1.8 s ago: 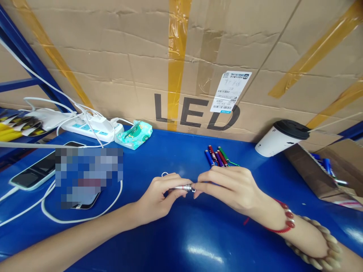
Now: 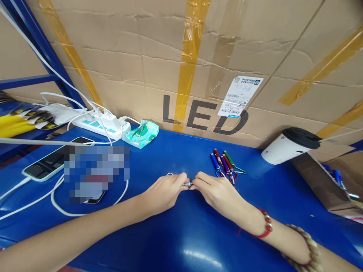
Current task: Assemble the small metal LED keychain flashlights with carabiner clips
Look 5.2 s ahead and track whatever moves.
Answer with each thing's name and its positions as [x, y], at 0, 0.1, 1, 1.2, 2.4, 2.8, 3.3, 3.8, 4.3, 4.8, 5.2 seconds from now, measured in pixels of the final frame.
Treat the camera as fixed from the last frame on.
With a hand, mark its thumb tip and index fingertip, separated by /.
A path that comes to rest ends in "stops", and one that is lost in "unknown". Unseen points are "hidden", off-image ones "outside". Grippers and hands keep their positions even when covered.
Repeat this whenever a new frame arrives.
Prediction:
silver flashlight body: [186, 184] [187, 187] [189, 183] [186, 181] [192, 190] [187, 206] [180, 205] [180, 197] [181, 200] [186, 215] [186, 219]
small metal end cap: [191, 184] [192, 186] [194, 183] [190, 180] [203, 192] [197, 208] [186, 205] [183, 198] [186, 202] [192, 216] [193, 220]
left hand: [186, 185]/[183, 190] [186, 187]/[183, 193] [186, 184]/[194, 180] [185, 182]/[192, 183] [190, 191]/[194, 196] [181, 207]/[187, 212] [170, 204]/[176, 206] [165, 193]/[178, 194] [178, 204]/[181, 202] [181, 220]/[180, 214] [175, 222]/[179, 217]
right hand: [196, 183]/[197, 190] [195, 186]/[196, 194] [192, 179]/[194, 196] [191, 179]/[196, 195] [212, 190]/[214, 199] [209, 204]/[210, 215] [187, 204]/[192, 216] [180, 200]/[184, 220] [186, 201]/[188, 224] [190, 225]/[191, 228] [192, 229]/[193, 227]

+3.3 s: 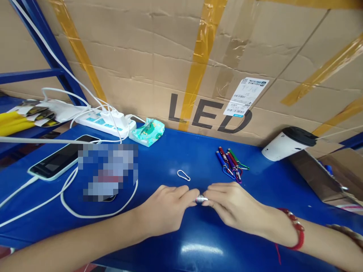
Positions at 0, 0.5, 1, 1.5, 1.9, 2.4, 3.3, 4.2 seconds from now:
silver flashlight body: [198, 199] [196, 192] [196, 196] [202, 209] [202, 213] [201, 214] [198, 205] [196, 206]
small metal end cap: [205, 199] [202, 192] [204, 196] [209, 209] [209, 214] [210, 214] [209, 203] [207, 203]
left hand: [189, 198]/[194, 200] [182, 189]/[194, 189] [195, 199]/[196, 197] [198, 214]/[196, 208] [191, 217]/[195, 211] [199, 217]/[200, 213] [200, 209]/[201, 209] [201, 208]/[198, 213]
right hand: [206, 198]/[210, 209] [202, 194]/[203, 213] [205, 195]/[207, 217] [210, 218]/[209, 221] [209, 222]/[209, 221] [210, 221]/[210, 219] [208, 208]/[210, 214] [207, 203]/[210, 214]

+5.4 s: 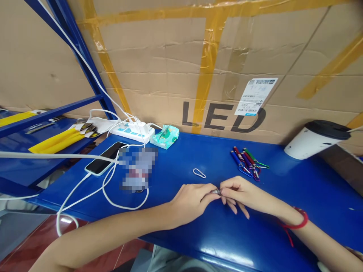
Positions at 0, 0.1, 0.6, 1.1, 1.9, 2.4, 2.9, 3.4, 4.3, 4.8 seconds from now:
silver flashlight body: [214, 192] [216, 189] [214, 180] [209, 184] [197, 176] [202, 180] [202, 180] [204, 183] [204, 185] [206, 186]
small metal end cap: [220, 193] [221, 189] [221, 180] [216, 185] [212, 201] [215, 188] [216, 183] [213, 183] [221, 181] [218, 186]
left hand: [218, 193]/[216, 199] [220, 191]/[218, 197] [214, 182]/[219, 186] [211, 184]/[214, 191] [201, 176]/[203, 178] [205, 182]/[208, 181] [207, 184]/[208, 180] [208, 186]/[209, 183] [209, 187]/[215, 184] [208, 188]/[216, 185]
right hand: [216, 191]/[223, 203] [219, 187]/[226, 199] [224, 182]/[225, 185] [217, 185]/[220, 185] [220, 191]/[216, 182] [216, 193]/[213, 190] [220, 189]/[214, 184] [221, 187]/[214, 185] [221, 181]/[215, 180] [218, 184]/[217, 189]

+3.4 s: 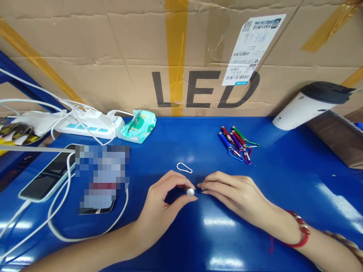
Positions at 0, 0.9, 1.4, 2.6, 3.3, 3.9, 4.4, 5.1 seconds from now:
silver flashlight body: [188, 192] [189, 194] [191, 196] [198, 201] [198, 207] [193, 200] [186, 190] [187, 192]
small metal end cap: [200, 189] [210, 190] [206, 195] [205, 202] [202, 208] [202, 201] [199, 190] [191, 199]
left hand: [194, 194]/[194, 191] [195, 196]/[202, 191] [194, 197]/[204, 192] [192, 201]/[197, 205] [193, 206]/[194, 213] [192, 200]/[203, 199] [192, 191]/[199, 188] [193, 192]/[192, 198]
right hand: [210, 190]/[201, 188] [210, 188]/[202, 185] [206, 192]/[206, 193] [202, 210]/[203, 205] [203, 208]/[208, 222] [203, 200]/[202, 221] [208, 202]/[202, 187] [206, 196]/[195, 193]

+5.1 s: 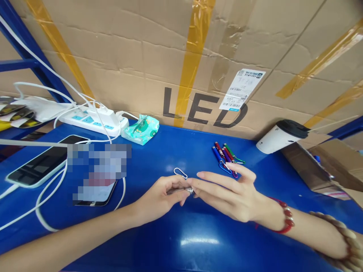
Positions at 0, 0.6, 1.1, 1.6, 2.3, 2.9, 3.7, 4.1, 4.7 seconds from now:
silver flashlight body: [185, 190] [183, 187] [178, 189] [179, 182] [173, 176] [179, 182] [182, 199] [181, 194] [181, 199]
small metal end cap: [192, 191] [189, 187] [186, 187] [191, 182] [187, 173] [189, 180] [195, 199] [192, 193] [193, 198]
left hand: [190, 190]/[189, 195] [189, 188]/[180, 192] [185, 189]/[176, 196] [182, 182]/[187, 180] [182, 173]/[183, 174] [189, 179]/[188, 183] [190, 203]/[182, 206] [187, 197]/[183, 200] [188, 201]/[187, 201]
right hand: [203, 191]/[194, 189] [196, 186]/[193, 181] [191, 183]/[195, 196] [184, 170]/[193, 193] [189, 176]/[192, 176] [210, 184]/[195, 180] [197, 200]/[198, 205] [191, 198]/[194, 198] [192, 201]/[195, 202]

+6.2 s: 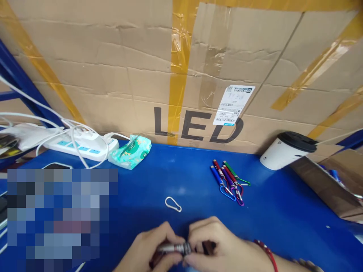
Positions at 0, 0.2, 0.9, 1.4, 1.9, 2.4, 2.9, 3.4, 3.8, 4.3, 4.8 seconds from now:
silver flashlight body: [171, 249] [172, 251] [167, 263] [166, 259] [170, 266] [167, 264] [167, 261] [169, 260] [168, 258] stops
small metal end cap: [187, 249] [189, 246] [190, 249] [182, 261] [183, 269] [182, 264] [182, 260] [184, 259] [183, 258] [180, 253] [182, 255]
left hand: [180, 256]/[179, 258] [183, 253]/[180, 256] [172, 270]/[183, 263] [172, 263]/[180, 259] outside/[182, 261] [178, 266]/[182, 266] [177, 263]/[182, 258] [178, 263]/[185, 255] [178, 259]/[185, 257] [175, 256]/[179, 251] [178, 258]/[181, 255]
right hand: [187, 269]/[196, 270] [186, 270]/[192, 271] [189, 250]/[211, 256] [181, 253]/[201, 268] [181, 262]/outside [180, 262]/outside [180, 267]/[200, 270] [180, 270]/[200, 271] [180, 270]/outside [191, 205]/[179, 217] [192, 204]/[176, 216]

